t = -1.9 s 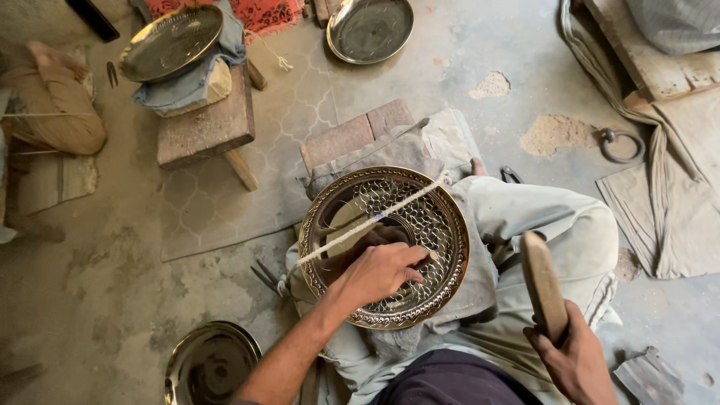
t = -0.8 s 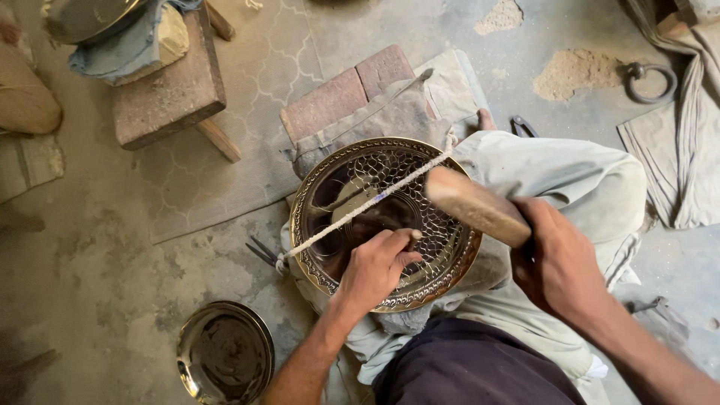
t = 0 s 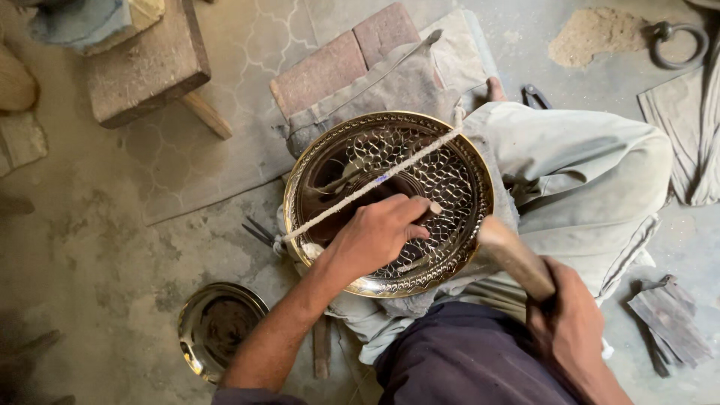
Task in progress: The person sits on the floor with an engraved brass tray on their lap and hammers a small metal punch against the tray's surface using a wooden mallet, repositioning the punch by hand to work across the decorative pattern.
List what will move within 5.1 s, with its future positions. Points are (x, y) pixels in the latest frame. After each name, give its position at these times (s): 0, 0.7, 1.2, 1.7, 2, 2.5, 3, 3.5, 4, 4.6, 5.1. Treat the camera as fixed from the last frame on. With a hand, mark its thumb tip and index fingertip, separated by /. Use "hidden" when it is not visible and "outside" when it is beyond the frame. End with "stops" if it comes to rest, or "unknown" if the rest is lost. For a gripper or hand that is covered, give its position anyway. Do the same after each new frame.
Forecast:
wooden mallet: (522, 263) (541, 228) (470, 203) (443, 214) (477, 185) (543, 265) (579, 231) (578, 211) (461, 201) (411, 226) (508, 193)
small metal punch: (431, 210) (446, 227) (430, 229) (415, 231) (406, 232) (461, 254) (430, 225) (444, 233) (396, 235) (405, 236) (412, 237)
left hand: (425, 233)/(429, 212) (424, 241)/(434, 225) (401, 241)/(388, 235) (399, 244)/(386, 239) (418, 246)/(403, 232) (429, 254)/(448, 245) (429, 249)/(422, 224) (414, 241)/(430, 231) (410, 247)/(396, 233) (396, 259)/(384, 262) (416, 251)/(408, 231)
right hand: (535, 298)/(544, 259) (544, 254)/(546, 222) (491, 198)/(466, 166) (488, 217)/(450, 176) (524, 210)/(502, 170) (554, 282)/(562, 251) (570, 261)/(593, 236) (550, 241)/(558, 223) (504, 216)/(483, 181) (483, 221)/(417, 185) (530, 226)/(503, 190)

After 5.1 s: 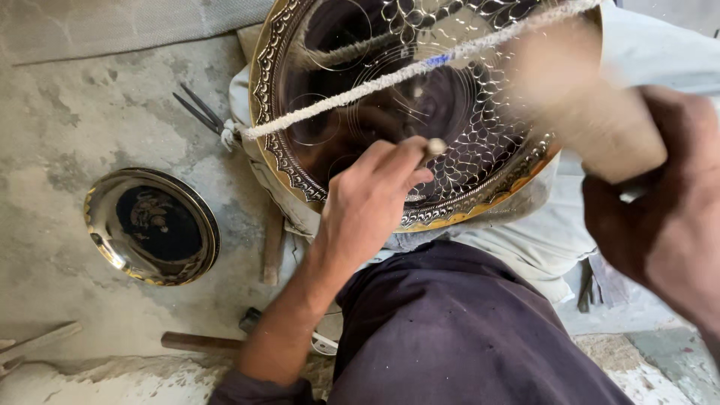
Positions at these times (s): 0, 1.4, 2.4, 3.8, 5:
wooden mallet: (596, 115) (561, 138) (386, 172) (543, 212) (410, 146)
small metal punch: (431, 151) (446, 147) hidden (468, 185) hidden
left hand: (430, 171)/(428, 142) (426, 165)/(436, 140) (381, 193)/(374, 202) (431, 188)/(449, 177) (386, 182)/(367, 184)
right hand: (603, 168)/(595, 109) (603, 170)/(614, 138) (495, 176)/(424, 99) (566, 237)/(583, 203) (498, 152)/(441, 76)

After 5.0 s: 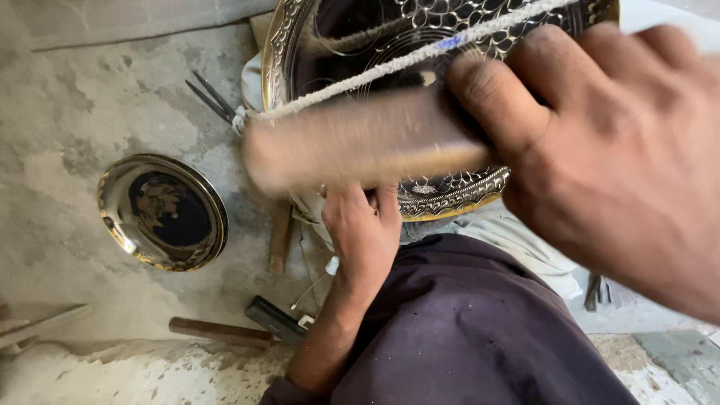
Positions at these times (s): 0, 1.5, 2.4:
wooden mallet: (422, 133) (569, 118) (572, 139)
small metal punch: hidden (455, 157) (370, 157)
left hand: (395, 173)/(376, 174) (442, 178)/(449, 150) (403, 167)/(378, 151)
right hand: (511, 140)/(456, 61) (594, 186)/(602, 128) (597, 182)/(614, 141)

